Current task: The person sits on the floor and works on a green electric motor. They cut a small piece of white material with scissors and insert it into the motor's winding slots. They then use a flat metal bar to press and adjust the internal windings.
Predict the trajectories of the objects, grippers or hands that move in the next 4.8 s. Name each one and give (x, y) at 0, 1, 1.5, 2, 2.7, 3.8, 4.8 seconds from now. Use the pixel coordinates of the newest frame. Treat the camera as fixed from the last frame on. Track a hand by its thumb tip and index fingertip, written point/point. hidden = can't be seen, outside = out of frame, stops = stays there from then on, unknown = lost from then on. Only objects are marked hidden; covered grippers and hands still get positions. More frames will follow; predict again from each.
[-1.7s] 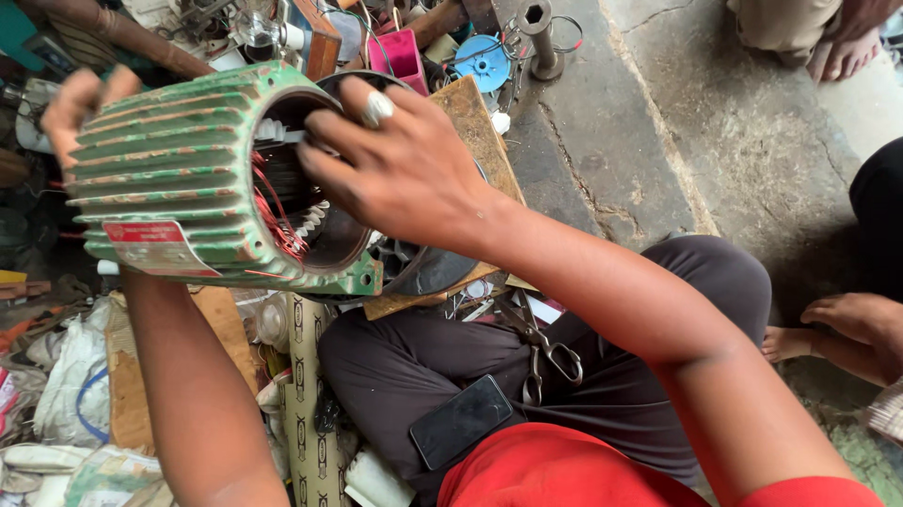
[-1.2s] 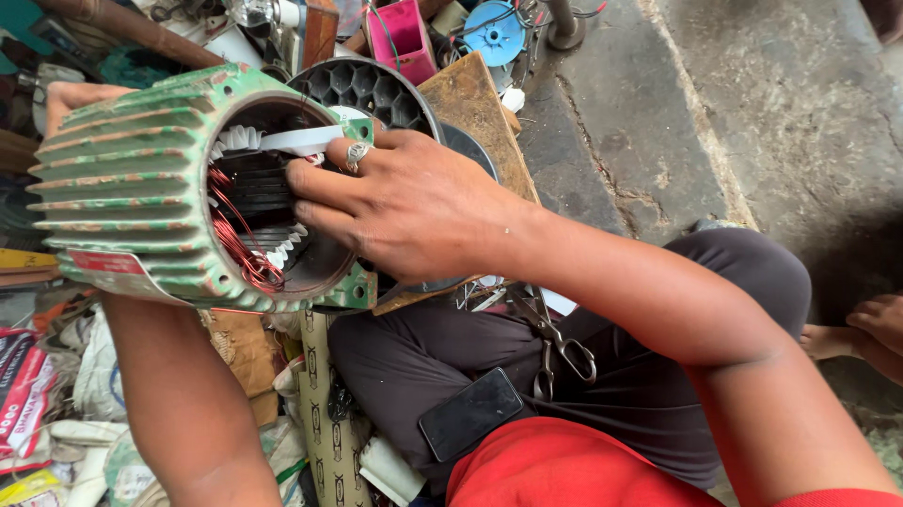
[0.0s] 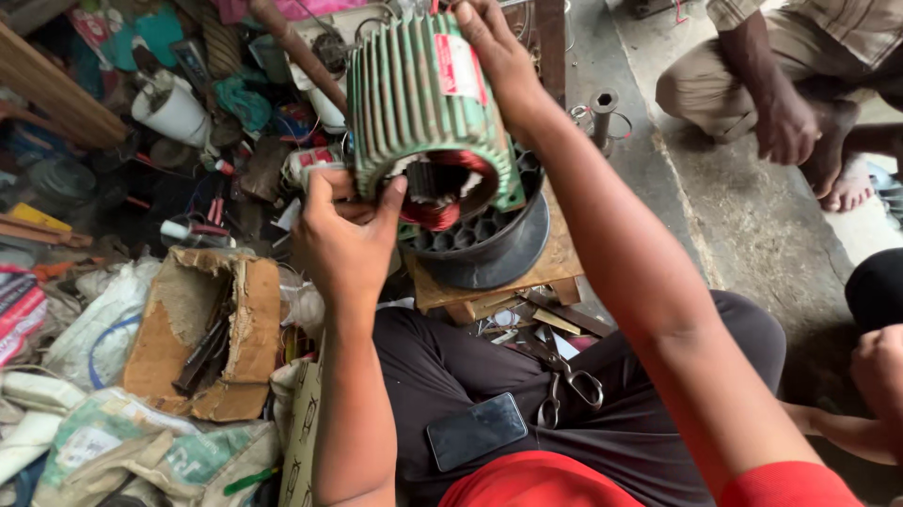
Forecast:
green electric motor: (427, 113) (356, 93) (363, 98) (356, 102) (340, 92) (362, 128) (364, 133)
flat metal bar: (567, 313) hidden hidden hidden hidden (565, 282) (574, 303)
left hand: (399, 184)/(354, 187) (362, 219)/(333, 200) (368, 217)/(340, 198) (375, 228)/(344, 201) (382, 238)/(335, 202) (369, 203)/(369, 208) (382, 194)/(354, 190)
right hand: (470, 15)/outside (390, 255)/(379, 204) (364, 220)/(374, 207) (417, 235)/(377, 215) (405, 237)/(368, 214) (573, 277)/(576, 273) (580, 307)/(583, 286)

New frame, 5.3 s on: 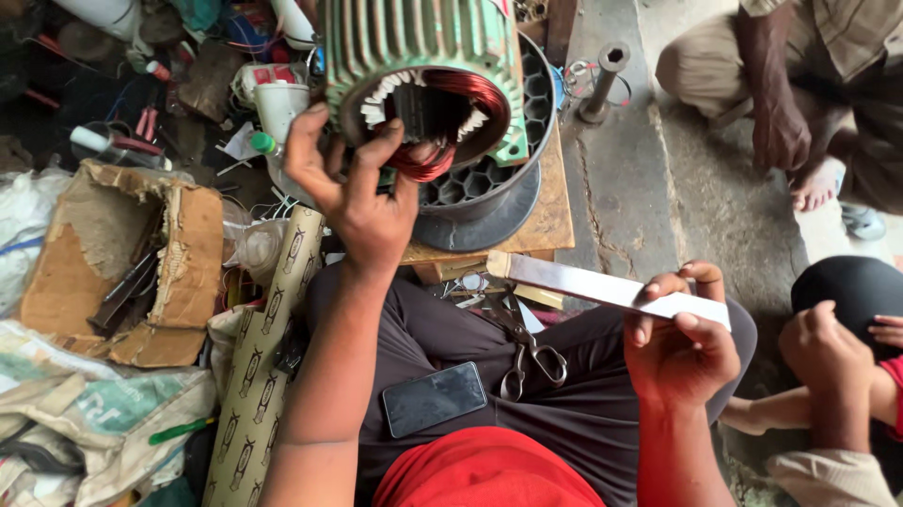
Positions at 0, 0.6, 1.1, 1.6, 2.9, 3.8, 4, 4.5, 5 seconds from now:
green electric motor: (420, 68) (417, 66) (413, 73) (416, 77) (415, 80) (406, 82) (410, 85) (419, 84) (411, 79)
flat metal bar: (610, 290) (551, 235) (483, 170) (473, 177) (488, 169) (494, 182) (508, 182) (500, 177) (503, 194)
left hand: (419, 141)/(400, 130) (413, 132)/(390, 131) (394, 122)/(379, 122) (395, 141)/(389, 121) (393, 144)/(384, 126) (399, 135)/(301, 103) (404, 135)/(310, 108) (419, 133)/(315, 107) (411, 139)/(311, 104)
right hand: (691, 320)/(688, 286) (583, 315)/(597, 298) (486, 202)/(486, 158) (480, 204)/(477, 175) (487, 174)/(474, 121) (490, 179)/(504, 158) (498, 174)/(480, 129) (475, 159)/(466, 122) (507, 200)/(483, 160)

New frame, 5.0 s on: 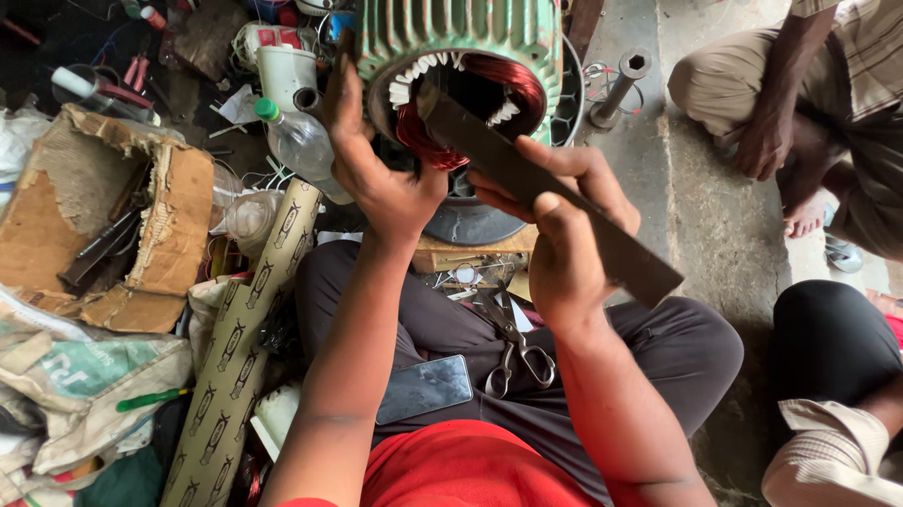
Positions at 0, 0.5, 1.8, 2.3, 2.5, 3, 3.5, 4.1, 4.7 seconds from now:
green electric motor: (459, 62) (449, 60) (454, 56) (460, 52) (465, 52) (466, 48) (461, 48) (471, 49) (482, 53)
flat metal bar: (547, 197) (530, 225) (545, 196) (528, 235) (560, 218) (539, 183) (532, 192) (519, 172) (531, 189)
left hand: (447, 127)/(348, 76) (408, 119)/(339, 71) (423, 121)/(355, 64) (411, 125)/(357, 68) (407, 126)/(357, 65) (432, 122)/(358, 70) (436, 121)/(356, 61) (455, 116)/(380, 5) (454, 114)/(397, 13)
right hand: (554, 204)/(528, 158) (528, 233)/(516, 182) (549, 200)/(526, 156) (526, 244)/(507, 197) (552, 220)/(545, 168) (533, 169)/(525, 125) (537, 194)/(522, 149) (530, 171)/(518, 132) (548, 206)/(531, 164)

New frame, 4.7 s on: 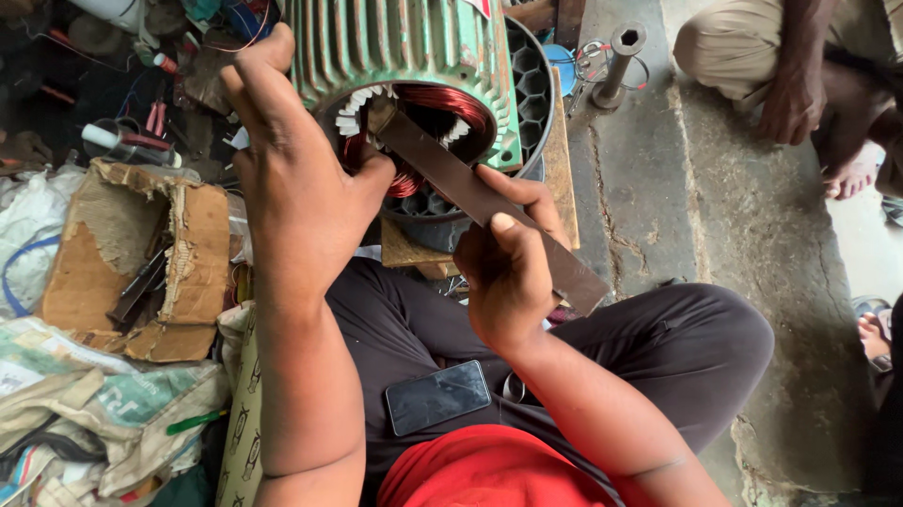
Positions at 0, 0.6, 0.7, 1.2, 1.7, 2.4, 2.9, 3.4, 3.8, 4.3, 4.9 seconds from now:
left hand: (392, 139)/(288, 54) (380, 143)/(289, 54) (390, 146)/(287, 51) (394, 146)/(297, 38) (377, 160)/(282, 44) (384, 147)/(272, 52) (379, 156)/(272, 60) (378, 150)/(266, 54) (368, 158)/(267, 65) (377, 164)/(284, 66) (388, 155)/(300, 57)
right hand: (507, 223)/(486, 178) (500, 201)/(479, 161) (509, 199)/(482, 159) (511, 226)/(485, 185) (474, 195)/(464, 151) (503, 214)/(478, 178) (482, 192)/(468, 152) (480, 216)/(465, 181) (490, 226)/(473, 190) (476, 190)/(472, 155) (489, 188)/(477, 149)

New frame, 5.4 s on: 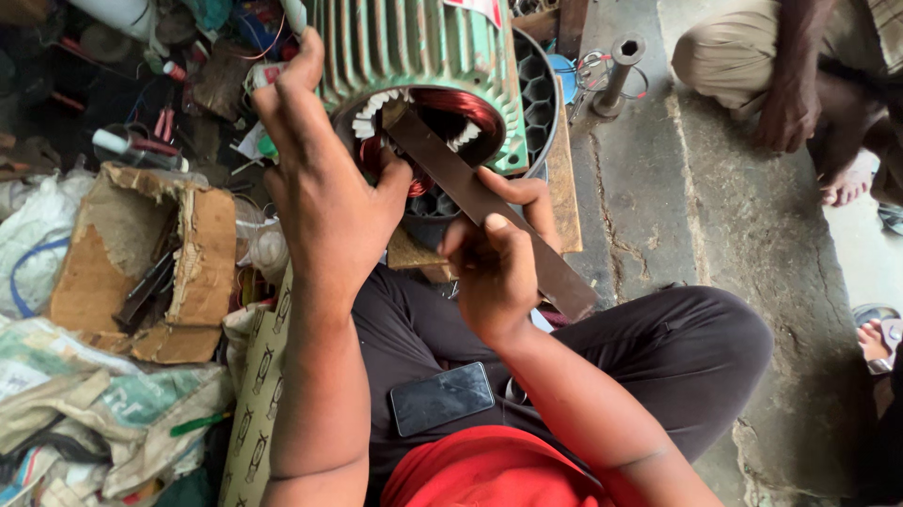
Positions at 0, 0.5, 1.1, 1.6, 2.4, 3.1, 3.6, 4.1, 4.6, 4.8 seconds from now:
flat metal bar: (488, 210) (482, 229) (491, 206) (467, 207) (489, 220) (485, 195) (483, 216) (490, 240) (477, 227) (481, 238)
left hand: (394, 156)/(306, 56) (389, 143)/(304, 59) (375, 159)/(303, 64) (375, 154)/(304, 66) (377, 143)/(298, 72) (371, 153)/(302, 65) (372, 156)/(301, 70) (383, 156)/(309, 74) (375, 157)/(304, 72) (385, 151)/(307, 77)
right hand: (503, 218)/(485, 180) (468, 218)/(470, 182) (472, 187)/(479, 144) (442, 170)/(446, 131) (464, 199)/(465, 171) (474, 178)/(463, 139) (478, 208)/(462, 169) (479, 229)/(473, 187) (460, 209)/(459, 167) (458, 219)/(454, 176)

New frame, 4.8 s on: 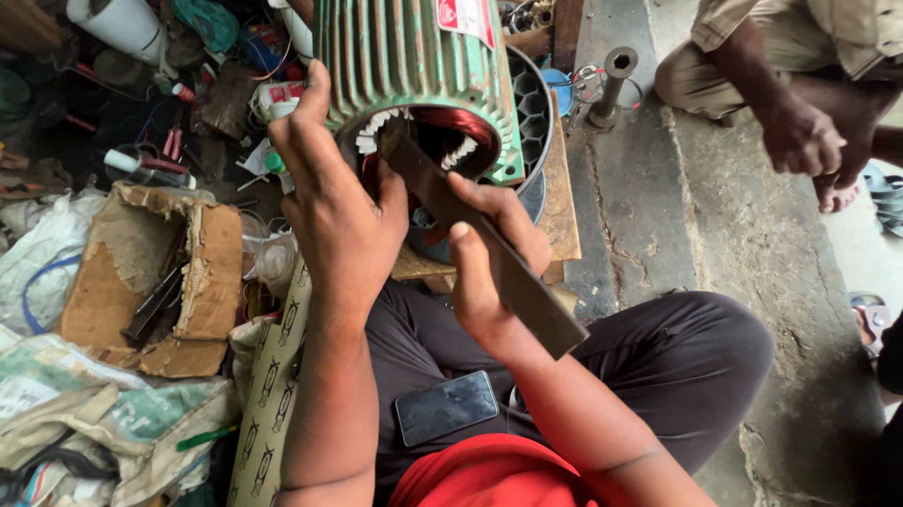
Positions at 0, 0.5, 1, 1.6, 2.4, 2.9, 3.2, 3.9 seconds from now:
flat metal bar: (483, 239) (493, 228) (496, 231) (477, 232) (466, 225) (476, 232) (483, 234) (491, 223)
right hand: (460, 221)/(456, 179) (475, 205)/(475, 164) (488, 217)/(471, 184) (458, 213)/(456, 170) (449, 197)/(450, 159) (457, 222)/(455, 174) (468, 221)/(465, 181) (473, 202)/(464, 171)

